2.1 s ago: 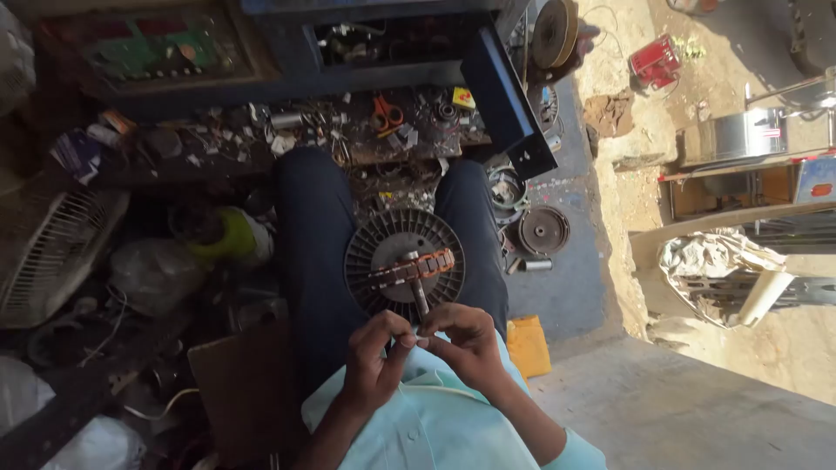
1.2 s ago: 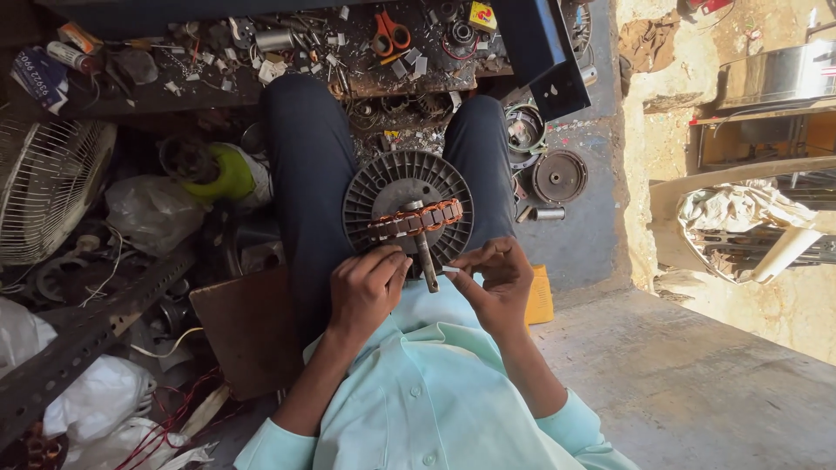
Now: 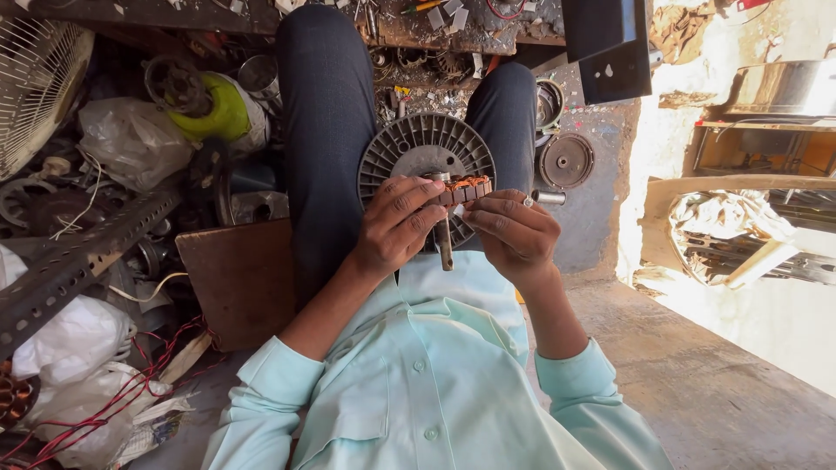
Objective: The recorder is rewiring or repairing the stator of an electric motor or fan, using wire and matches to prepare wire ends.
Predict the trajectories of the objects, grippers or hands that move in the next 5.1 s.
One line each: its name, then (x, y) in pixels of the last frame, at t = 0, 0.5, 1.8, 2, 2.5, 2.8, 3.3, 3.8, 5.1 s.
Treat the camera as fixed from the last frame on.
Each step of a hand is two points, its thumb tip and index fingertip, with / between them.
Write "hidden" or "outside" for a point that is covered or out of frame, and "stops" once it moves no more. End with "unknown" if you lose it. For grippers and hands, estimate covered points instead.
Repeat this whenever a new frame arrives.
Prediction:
copper-wound fan stator with shaft: (440, 195) (440, 196) (445, 186) (452, 187) (436, 213) (434, 222) (428, 204) (426, 195) (452, 185)
small white insulation paper piece: (458, 210) (457, 210) (453, 195) (452, 202) (450, 220) (447, 227) hidden hidden hidden
left hand: (442, 215)/(444, 209) (445, 217)/(450, 210) (443, 203)/(454, 193) (443, 197)/(453, 187) (442, 219)/(432, 164) (442, 229)/(412, 174) (447, 233)/(405, 186) (438, 206)/(422, 178) (438, 239)/(427, 249)
right hand: (477, 215)/(466, 211) (471, 215)/(466, 213) (462, 202)/(458, 199) (471, 224)/(466, 203) (452, 227)/(478, 202) (449, 239)/(462, 214) (450, 235)/(470, 226) (475, 197)/(497, 156) (446, 261)/(477, 271)

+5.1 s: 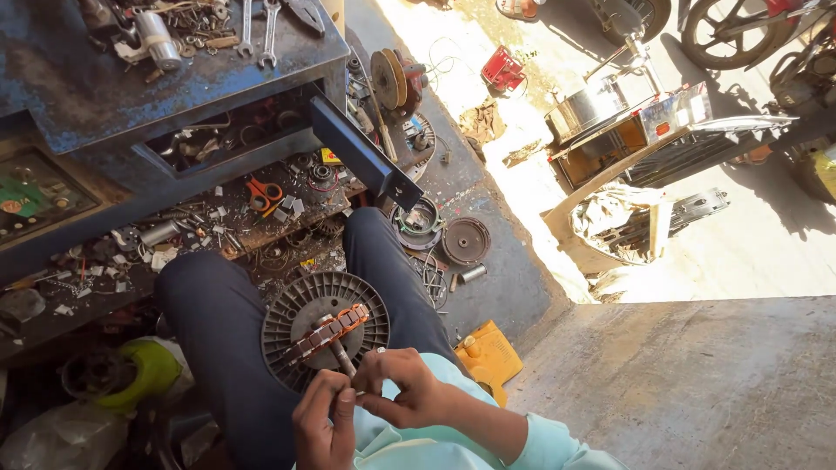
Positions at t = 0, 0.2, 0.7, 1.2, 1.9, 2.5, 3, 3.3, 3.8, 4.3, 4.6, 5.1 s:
copper-wound fan stator with shaft: (328, 334) (328, 334) (331, 342) (327, 340) (321, 343) (325, 347) (328, 345) (327, 342) (326, 343) (326, 339) (326, 341) (329, 354)
small white insulation paper piece: (357, 393) (357, 379) (357, 346) (349, 343) (347, 338) (343, 345) (344, 344) (341, 343) (337, 343) (338, 339) (338, 342) (338, 356)
left hand: (348, 385)/(350, 396) (344, 388)/(347, 402) (341, 356)/(334, 344) (335, 353)/(331, 344) (335, 356)/(335, 348) (335, 359)/(339, 352) (335, 357)/(341, 351) (337, 356)/(339, 350) (336, 355)/(342, 348) (335, 353)/(340, 346) (338, 353)/(334, 344) (335, 368)/(269, 339)
right hand: (356, 400)/(382, 391) (356, 404)/(373, 406) (363, 352)/(362, 343) (359, 346)/(356, 340) (356, 337)/(351, 334) (357, 347)/(347, 343) (355, 347)/(352, 342) (350, 348)/(347, 343) (348, 344)/(344, 340) (346, 343)/(344, 342) (348, 342)/(343, 339) (346, 362)/(361, 347)

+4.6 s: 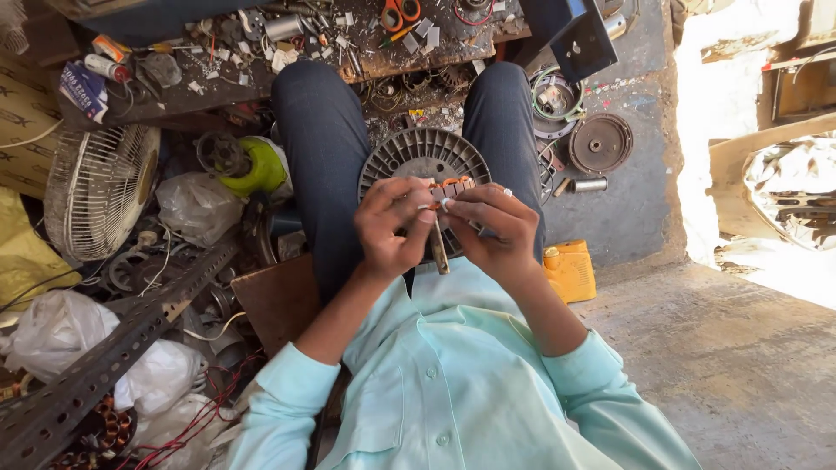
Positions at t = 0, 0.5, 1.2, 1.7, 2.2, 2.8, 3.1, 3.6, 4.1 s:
copper-wound fan stator with shaft: (430, 193) (429, 212) (438, 218) (435, 217) (436, 211) (444, 210) (444, 210) (450, 215) (468, 211)
small white insulation paper piece: (444, 202) (438, 217) (444, 225) hidden hidden hidden hidden hidden hidden
left hand: (439, 212)/(439, 203) (430, 227)/(375, 168) (447, 232)/(411, 201) (427, 226)/(401, 195) (419, 228)/(406, 206) (334, 255)/(312, 232) (303, 320)/(284, 288) (302, 361)/(284, 339) (300, 415)/(290, 399)
right hand: (454, 207)/(451, 202) (445, 226)/(465, 218) (454, 229)/(495, 214) (437, 219)/(479, 204) (435, 51)/(437, 39) (475, 115)/(457, 111) (513, 216)/(471, 179) (521, 222)/(481, 176) (559, 213)/(513, 155)

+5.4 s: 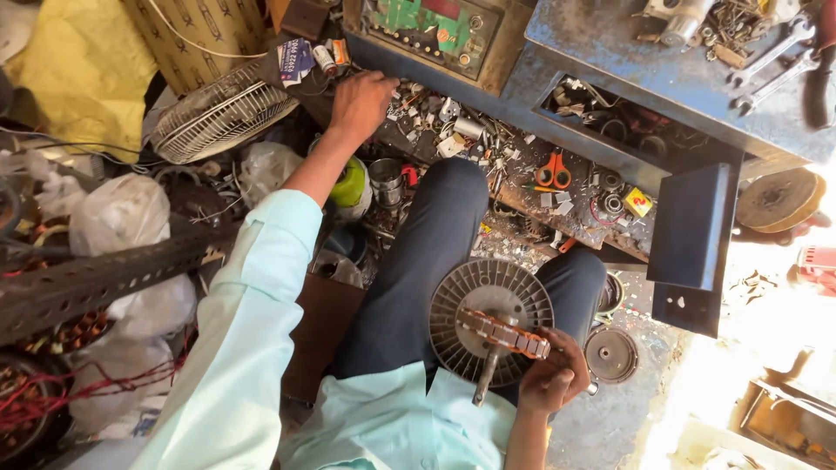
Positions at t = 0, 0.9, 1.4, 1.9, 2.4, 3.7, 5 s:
copper-wound fan stator with shaft: (503, 334) (502, 328) (506, 325) (508, 318) stops
left hand: (387, 86)/(394, 76) (389, 80)/(400, 60) (384, 73)/(382, 80) (403, 70)/(403, 72) (524, 169)/(524, 176) unknown
right hand: (574, 375)/(555, 335) (567, 364)/(553, 331) (569, 357)/(555, 329) (570, 350)/(558, 325) (562, 255)/(576, 233) unknown

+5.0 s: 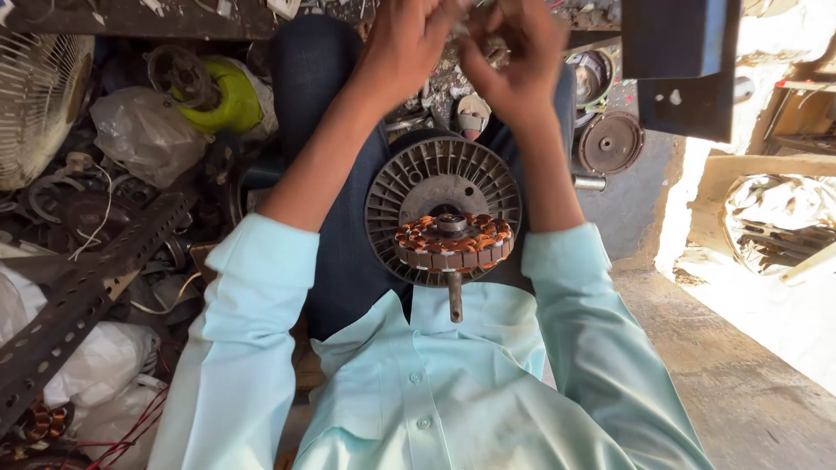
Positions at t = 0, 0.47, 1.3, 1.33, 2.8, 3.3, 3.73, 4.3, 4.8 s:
copper-wound fan stator with shaft: (452, 242) (458, 242) (467, 242) (467, 243) (463, 243) (466, 250) (469, 260) (466, 233) (465, 219)
small white insulation paper piece: hidden (496, 271) (489, 272) (488, 272) (481, 264) (480, 265) (481, 278) (483, 274) hidden
left hand: outside/(438, 11) (467, 279)/(458, 255) (465, 274)/(467, 245) (465, 273)/(467, 245) (467, 266)/(463, 243) (467, 268)/(462, 247) (472, 285)/(464, 253) (487, 277)/(470, 242) (489, 265)/(476, 236)
right hand: (470, 42)/(493, 22) (502, 265)/(507, 272) (501, 276)/(496, 274) (501, 277)/(497, 274) (486, 265)/(490, 267) (484, 270)/(488, 270) (480, 280)/(511, 262) (489, 280)/(508, 262) (492, 265)/(512, 254)

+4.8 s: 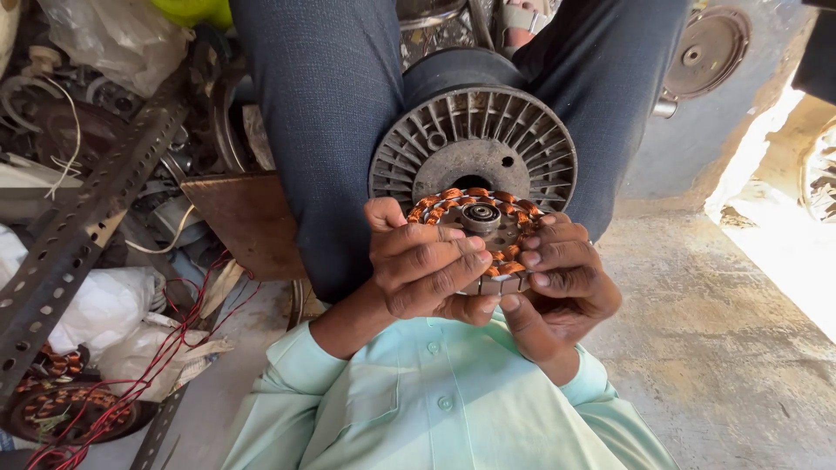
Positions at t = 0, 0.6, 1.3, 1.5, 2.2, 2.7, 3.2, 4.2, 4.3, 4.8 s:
copper-wound fan stator with shaft: (479, 238) (485, 271) (452, 276) (457, 275) (463, 234) (457, 238) (466, 244) (467, 241) (463, 239) (461, 250)
left hand: (501, 301)/(491, 262) (480, 331)/(491, 272) (389, 307)/(381, 286) (439, 288)/(438, 260) (460, 284)/(453, 267) (463, 272)/(458, 256) (441, 275)/(431, 246) (435, 265)/(435, 255) (438, 262)/(443, 251) (442, 265)/(435, 258)
right hand: (506, 299)/(533, 287) (437, 329)/(476, 298) (497, 297)/(463, 293) (491, 311)/(457, 309) (506, 258)/(503, 238) (483, 271)/(470, 258) (483, 273)/(482, 268) (488, 273)/(493, 271) (490, 273)/(496, 270) (466, 294)/(469, 293)

